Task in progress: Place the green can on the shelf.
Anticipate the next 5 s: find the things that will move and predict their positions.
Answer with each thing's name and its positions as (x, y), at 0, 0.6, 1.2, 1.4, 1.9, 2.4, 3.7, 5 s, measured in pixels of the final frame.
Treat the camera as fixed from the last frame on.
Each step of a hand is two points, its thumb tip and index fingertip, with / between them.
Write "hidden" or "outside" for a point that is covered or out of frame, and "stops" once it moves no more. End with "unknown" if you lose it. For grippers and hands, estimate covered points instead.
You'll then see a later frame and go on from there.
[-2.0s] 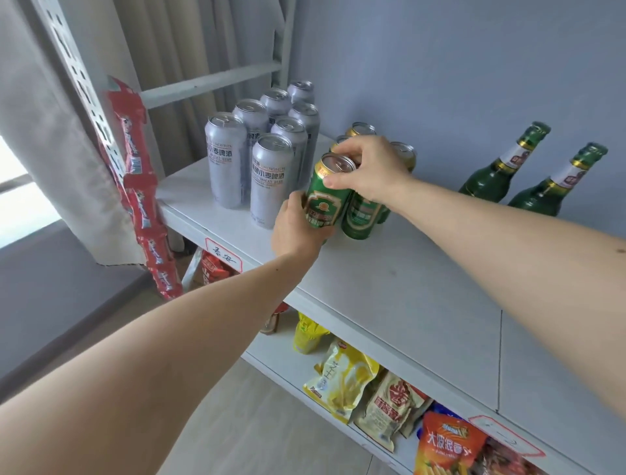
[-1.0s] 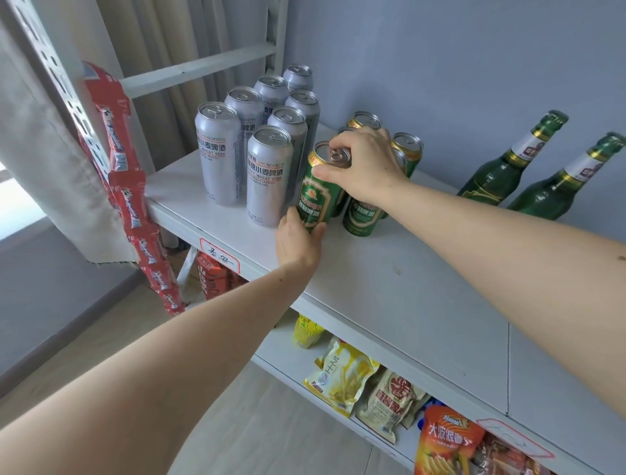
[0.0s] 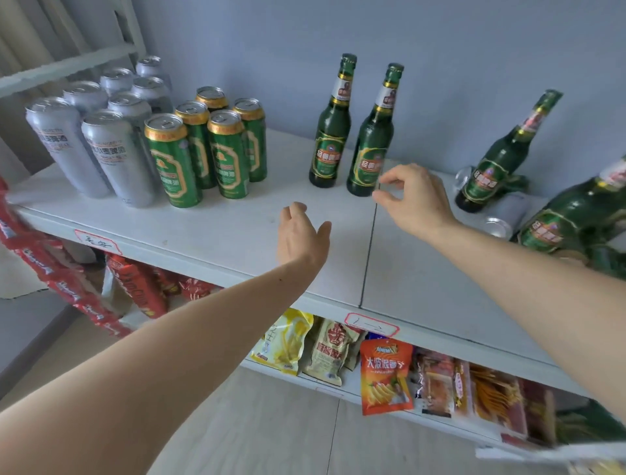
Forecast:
green beer can with gold rim: (608, 261) (608, 261) (613, 282) (621, 290) outside (574, 271) (221, 175) (217, 171)
left hand: (325, 218)/(303, 205) (491, 251)/(470, 233) (556, 285)/(538, 271) (582, 292)/(556, 277) outside (589, 278)/(553, 266) (218, 201)/(206, 195) (225, 202)/(198, 202)
right hand: (375, 191)/(379, 180) (543, 280)/(550, 269) (590, 287)/outside (611, 293)/(625, 307) outside (622, 261)/(602, 272) (182, 156)/(215, 147) (218, 170)/(256, 148)

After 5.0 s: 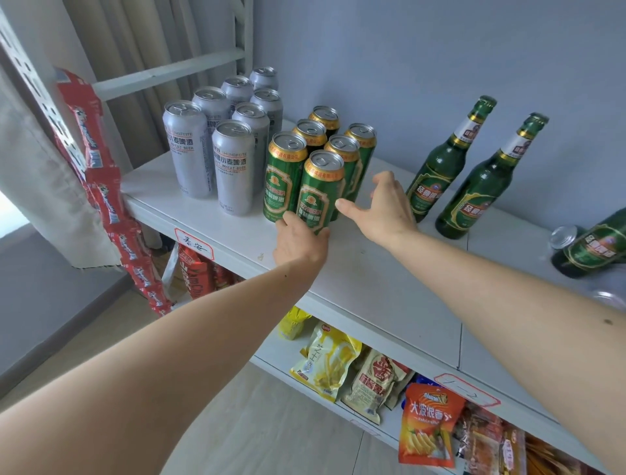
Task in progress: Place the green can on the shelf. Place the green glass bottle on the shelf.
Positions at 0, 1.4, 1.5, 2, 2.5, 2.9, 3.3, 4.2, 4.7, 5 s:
green beer can with gold rim: (319, 193) (303, 196) stops
green glass beer bottle: (595, 247) (595, 247) (595, 247) (625, 226) (621, 226) (588, 227) (492, 206) (435, 185) stops
left hand: (327, 228)/(298, 223) (579, 288)/(552, 271) (585, 276)/(555, 258) outside/(602, 217) outside/(594, 225) (610, 265)/(560, 231) (505, 246)/(465, 216) (444, 216)/(412, 190) (435, 221)/(409, 190) (435, 221)/(405, 195)
right hand: (337, 198)/(374, 180) outside outside outside outside outside (522, 155)/(529, 172) (448, 140)/(457, 144) (438, 162)/(458, 144) (438, 165)/(458, 146)

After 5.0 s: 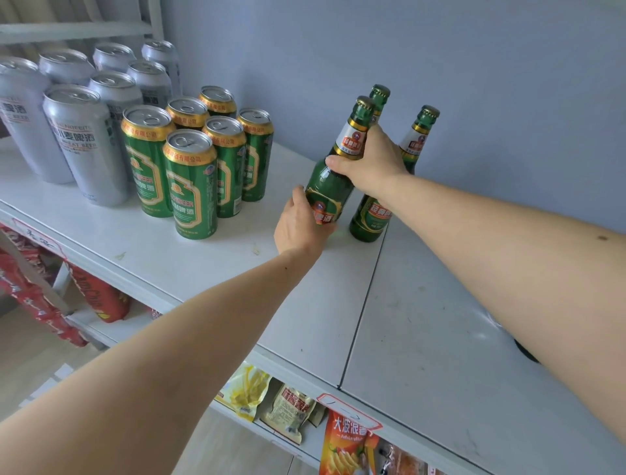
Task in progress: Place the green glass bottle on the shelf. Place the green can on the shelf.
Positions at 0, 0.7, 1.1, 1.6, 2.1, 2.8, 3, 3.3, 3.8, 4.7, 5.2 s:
green glass beer bottle: (528, 353) (528, 353) (528, 353) outside outside (421, 231) (396, 214) (387, 208) stops
green beer can with gold rim: (593, 365) (593, 365) (593, 365) (593, 365) (593, 365) (593, 365) (593, 365) (593, 365) (593, 365) (593, 365) (584, 337)
left hand: (334, 220)/(304, 191) (372, 272)/(348, 247) (527, 335)/(499, 298) (618, 353)/(580, 298) (617, 356)/(579, 304) (411, 260)/(394, 227) (389, 241)/(378, 214) (383, 235)/(370, 210) (378, 237)/(363, 220) (429, 285)/(408, 273) (542, 339)/(519, 320)
right hand: (325, 155)/(352, 136) (422, 265)/(443, 249) (596, 333)/(621, 322) outside outside (447, 173)/(448, 174) (420, 160)/(422, 158) (408, 156)/(412, 154) (396, 166)/(408, 158) (499, 294)/(514, 284) (565, 348)/(613, 358)

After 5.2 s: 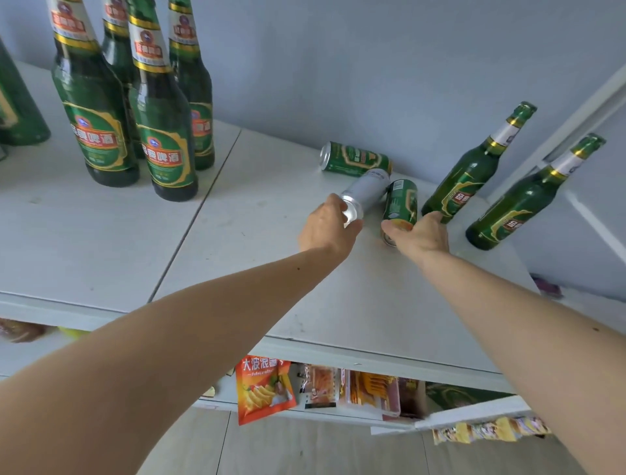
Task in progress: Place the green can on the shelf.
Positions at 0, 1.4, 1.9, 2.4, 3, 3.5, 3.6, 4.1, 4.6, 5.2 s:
green beer can with gold rim: (400, 208) (390, 223) (237, 188) (0, 152) outside outside outside outside outside outside
left hand: (358, 215)/(341, 206) (396, 263)/(369, 225) (246, 233)/(217, 194) (28, 204)/outside outside outside outside outside outside (116, 221)/(88, 199)
right hand: (385, 221)/(425, 220) (403, 159)/(411, 177) (177, 140)/(224, 120) outside outside outside outside outside outside (191, 257)/(209, 222)

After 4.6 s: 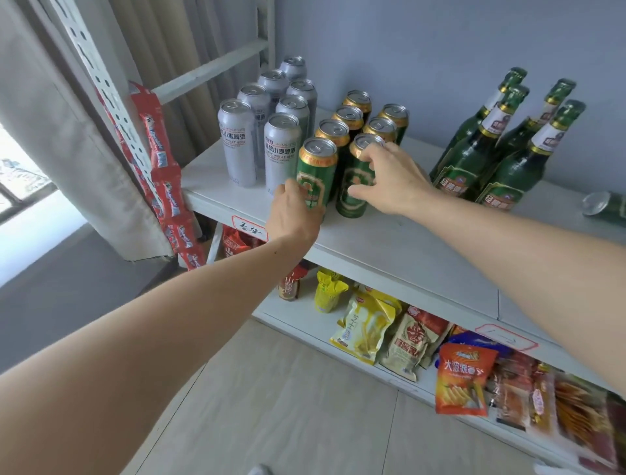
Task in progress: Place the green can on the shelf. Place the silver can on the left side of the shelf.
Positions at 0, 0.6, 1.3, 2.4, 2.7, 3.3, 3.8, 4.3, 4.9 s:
silver beer can: outside outside outside outside outside (600, 254) (375, 183) (266, 100) (315, 30)
left hand: (321, 205)/(302, 194) (517, 259)/(496, 242) outside outside outside (573, 297)/(542, 245) (383, 220)/(345, 186) (283, 139)/(248, 105) (310, 57)/(298, 44)
right hand: (348, 185)/(361, 154) (578, 295)/(582, 270) outside outside outside (605, 212)/(608, 212) (367, 141)/(378, 147) (250, 42)/(274, 61) outside/(348, 8)

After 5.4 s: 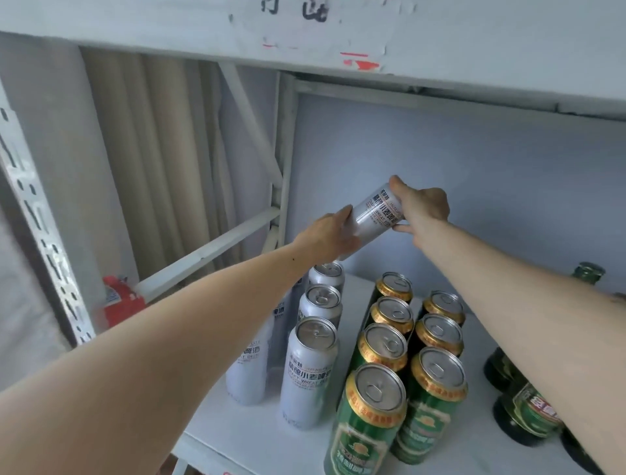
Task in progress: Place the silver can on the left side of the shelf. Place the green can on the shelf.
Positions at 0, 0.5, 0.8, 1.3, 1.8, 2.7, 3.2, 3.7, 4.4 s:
silver beer can: (370, 218) (352, 248) (345, 262) (348, 264) (361, 278) (361, 278) hidden hidden hidden
left hand: (358, 240)/(348, 220) (345, 264)/(327, 222) (345, 261)/(321, 234) (341, 265)/(321, 242) (384, 265)/(359, 235) outside outside outside outside
right hand: (391, 179)/(403, 198) (352, 215)/(364, 226) (332, 254)/(348, 252) (328, 256)/(350, 257) (397, 238)/(412, 235) outside outside outside outside

